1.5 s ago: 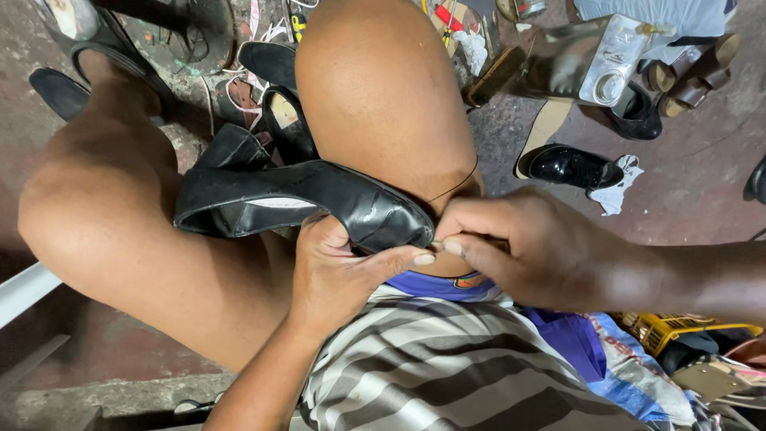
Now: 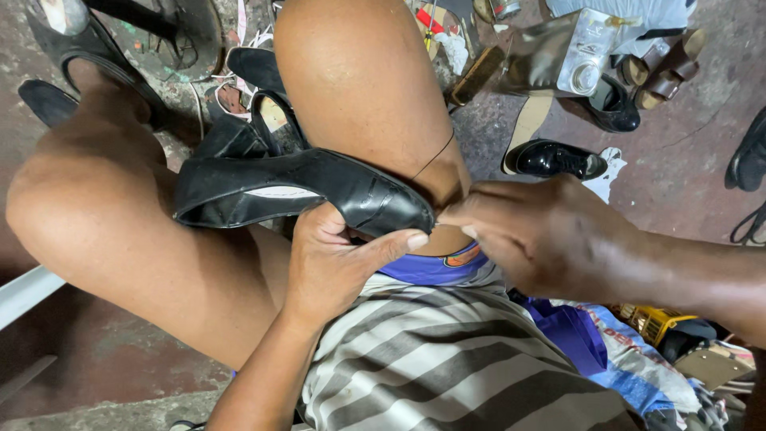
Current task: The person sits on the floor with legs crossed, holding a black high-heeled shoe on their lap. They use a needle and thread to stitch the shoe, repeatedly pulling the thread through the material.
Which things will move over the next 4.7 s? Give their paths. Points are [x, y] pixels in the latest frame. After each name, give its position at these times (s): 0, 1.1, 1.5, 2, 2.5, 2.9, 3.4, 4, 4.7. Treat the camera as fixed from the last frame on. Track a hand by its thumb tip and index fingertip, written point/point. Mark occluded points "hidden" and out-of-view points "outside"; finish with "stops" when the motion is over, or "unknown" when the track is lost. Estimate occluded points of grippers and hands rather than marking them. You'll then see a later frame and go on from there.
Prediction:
black high-heeled shoe with white insole: [306, 188] [303, 187] [316, 185] [286, 196] [292, 192] [288, 188] [282, 195] [279, 198] [298, 196]
stitching awl needle: [452, 221] [501, 199] [509, 179] [492, 177] [504, 188] [449, 193] [429, 204] [418, 213] [436, 213]
left hand: [422, 238]/[412, 222] [295, 234]/[296, 235] [135, 313]/[84, 293] [318, 240]/[303, 227] [306, 222]/[316, 215] [333, 206]/[331, 226] [336, 222]/[332, 237] [340, 229]/[334, 234] [340, 232]/[329, 238]
right hand: [476, 235]/[450, 216] [479, 203]/[468, 193] [495, 182]/[481, 170] [484, 192]/[469, 180] [476, 201]/[459, 184] [470, 201]/[445, 190] [474, 218]/[441, 203] [450, 237]/[426, 205] [439, 232]/[477, 215]

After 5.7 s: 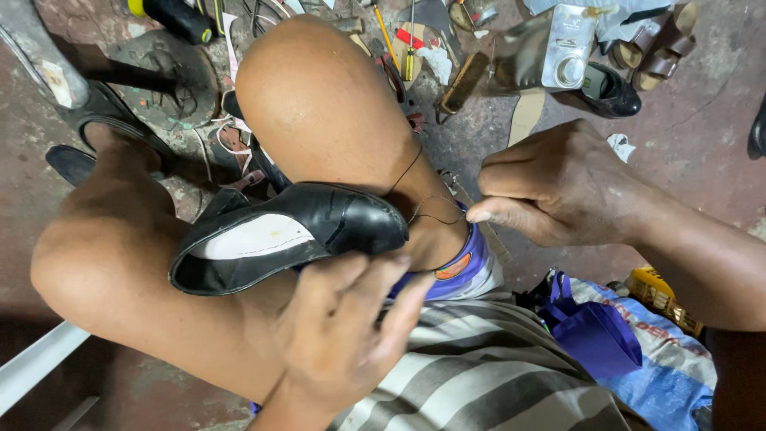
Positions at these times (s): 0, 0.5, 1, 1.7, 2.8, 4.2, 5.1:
black high-heeled shoe with white insole: [287, 233] [287, 233] [258, 224] [252, 237] [275, 247] [298, 236] [307, 242]
stitching awl needle: [472, 212] hidden hidden hidden hidden [429, 230] [432, 227]
black thread: [433, 218] [447, 212] [406, 195] [436, 236] [428, 263] [414, 226] [127, 333]
left hand: [419, 274]/[391, 260] [428, 232]/[431, 221] [352, 247]/[335, 207] [357, 242]/[357, 212] [453, 285]/[434, 178] [258, 309]/[269, 308] [64, 373]/[23, 382]
right hand: [475, 223]/[527, 198] [469, 281]/[462, 253] [481, 125]/[484, 114] [438, 247]/[442, 241] [646, 56]/[640, 42] [396, 262]/[377, 205] [399, 253]/[387, 196]

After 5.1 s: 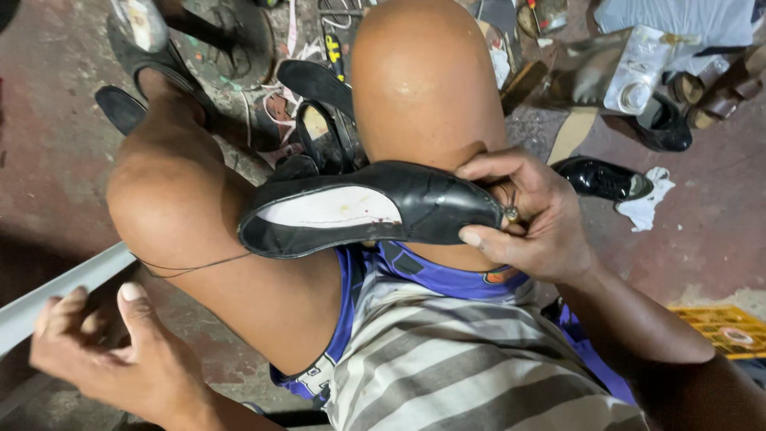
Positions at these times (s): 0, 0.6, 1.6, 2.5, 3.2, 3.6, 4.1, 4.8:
black high-heeled shoe with white insole: [371, 208] [369, 202] [372, 210] [351, 198] [326, 248] [315, 252] [301, 256] [357, 198]
stitching awl needle: [511, 213] [508, 218] [506, 223] [508, 165] [496, 193] [418, 305] [363, 309] [463, 252]
black thread: [197, 266] [196, 263] [212, 262] [203, 245] [445, 231] [492, 189] stops
left hand: [130, 295]/[93, 295] [370, 219]/[362, 217] [309, 227]/[337, 231] [378, 226]/[351, 234] [273, 309]/[326, 201] [268, 306]/[306, 208] [300, 318]/[314, 231] [435, 260]/[419, 242]
right hand: [469, 233]/[469, 174] [466, 239]/[470, 179] [458, 273]/[478, 225] [508, 187]/[509, 215] [498, 205]/[472, 187] [392, 301]/[359, 287] [375, 312]/[335, 297] [499, 262]/[461, 239]

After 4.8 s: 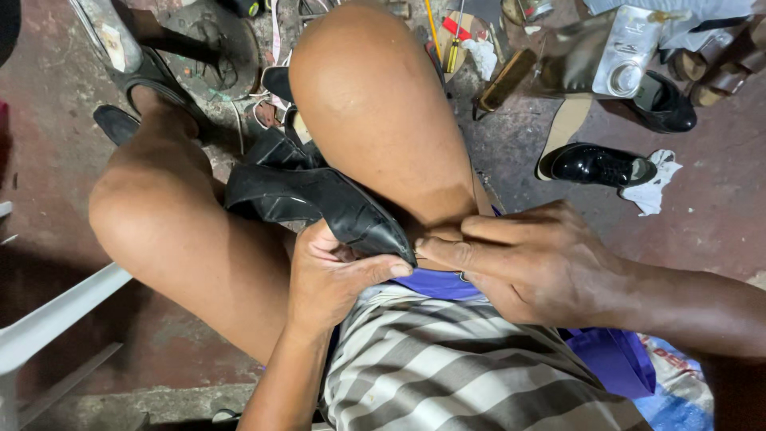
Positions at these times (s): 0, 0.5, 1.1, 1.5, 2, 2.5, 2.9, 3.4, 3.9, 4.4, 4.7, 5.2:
black high-heeled shoe with white insole: [321, 206] [319, 187] [307, 199] [303, 193] [318, 208] [316, 213] [325, 214] [308, 206] [305, 209] [305, 208] [301, 211] [312, 212]
stitching awl needle: [431, 256] [441, 223] [444, 219] [438, 220] [499, 221] [508, 204] [502, 210] [471, 221] [446, 227] [436, 238] [433, 233] [443, 231]
left hand: [406, 266]/[388, 247] [421, 232]/[406, 219] [436, 231]/[420, 222] [431, 235]/[412, 221] [231, 272]/[242, 277] [345, 265]/[331, 234] [293, 287]/[296, 284] [352, 223]/[339, 233] [356, 232]/[340, 242] [357, 241]/[342, 251] [363, 239]/[348, 258] [357, 245]/[346, 252]
right hand: [471, 265]/[426, 244] [472, 225]/[447, 220] [483, 243]/[454, 212] [458, 232]/[455, 225] [470, 232]/[466, 229] [480, 218]/[478, 210] [498, 223]/[478, 214] [499, 231]/[480, 211] [471, 242]/[450, 220] [477, 263]/[453, 231] [456, 259]/[446, 234] [455, 251]/[437, 228]

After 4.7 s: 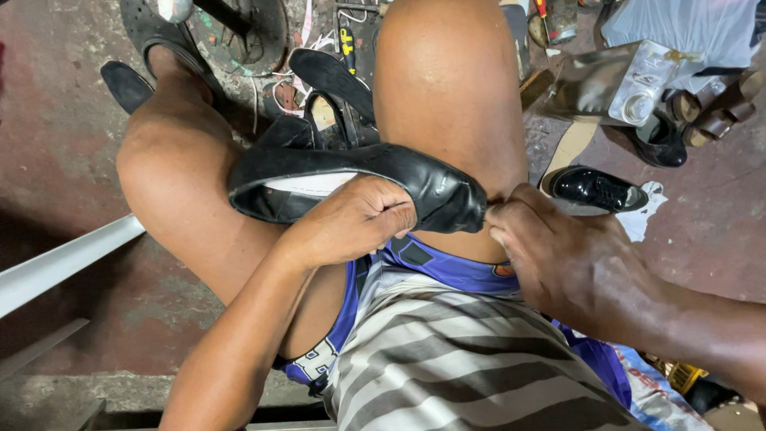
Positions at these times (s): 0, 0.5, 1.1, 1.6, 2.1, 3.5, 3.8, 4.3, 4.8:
black high-heeled shoe with white insole: [357, 180] [368, 182] [371, 181] [376, 191] [376, 191] [376, 191] [376, 191] [376, 191] [385, 188]
stitching awl needle: [491, 215] [499, 215] [509, 215] [577, 231] [556, 275] hidden hidden hidden hidden
black thread: hidden hidden [520, 202] [513, 229] [515, 250] [596, 245] [578, 244] [553, 243] [532, 242]
left hand: [417, 216]/[396, 233] [410, 221]/[396, 227] [401, 205]/[394, 221] [517, 268]/[511, 237] [501, 234]/[501, 224] [556, 260]/[558, 227] [556, 275]/[546, 217] [552, 291]/[562, 204] [563, 273]/[560, 166]
right hand: [511, 243]/[506, 217] [528, 229]/[514, 204] [503, 226]/[579, 212] [541, 244]/[601, 236] [540, 307]/[544, 284] [586, 264]/[591, 257] [505, 286]/[502, 273] [623, 138]/[622, 115] [567, 252]/[547, 227]

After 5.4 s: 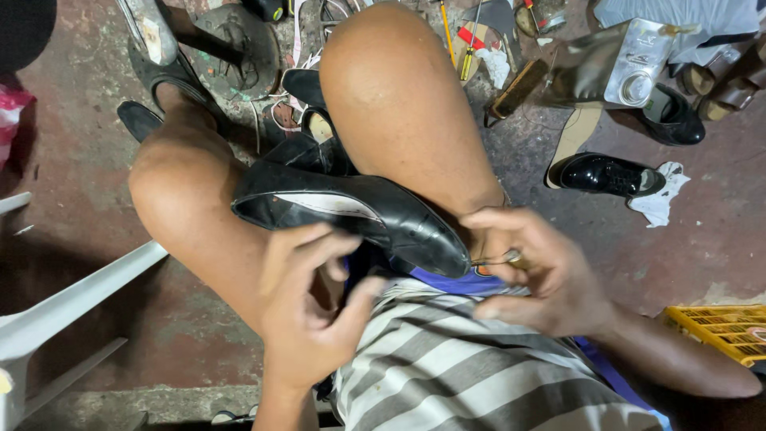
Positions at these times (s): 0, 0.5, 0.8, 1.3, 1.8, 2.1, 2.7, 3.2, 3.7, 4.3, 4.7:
black high-heeled shoe with white insole: [352, 215] [348, 182] [348, 184] [359, 180] [348, 182] [351, 182] [347, 182] [354, 181] [342, 181] [341, 179] [329, 245]
stitching awl needle: [509, 257] [496, 194] [495, 202] [503, 185] [499, 182] [500, 185] [531, 219] [487, 191] [528, 112] [493, 126] [519, 208]
black thread: [483, 260] [483, 226] [482, 203] [214, 224] [172, 238] [178, 234] [202, 221] [226, 207] [224, 180] [206, 177] [428, 201]
left hand: [382, 273]/[350, 233] [340, 234]/[350, 227] [354, 222]/[361, 211] [192, 252]/[185, 264] [366, 212]/[352, 192] [351, 192]/[341, 186] [368, 199]/[348, 218] [337, 204]/[348, 199] [375, 201]/[346, 217] [376, 220]/[370, 216] [272, 305]/[335, 217]
right hand: [480, 302]/[476, 221] [457, 214]/[443, 150] [441, 223]/[437, 159] [458, 208]/[450, 150] [459, 204]/[458, 147] [460, 208]/[457, 149] [504, 272]/[499, 150] [457, 244]/[476, 204] [536, 144]/[516, 172] [479, 137]/[477, 173] [539, 170]/[492, 210]

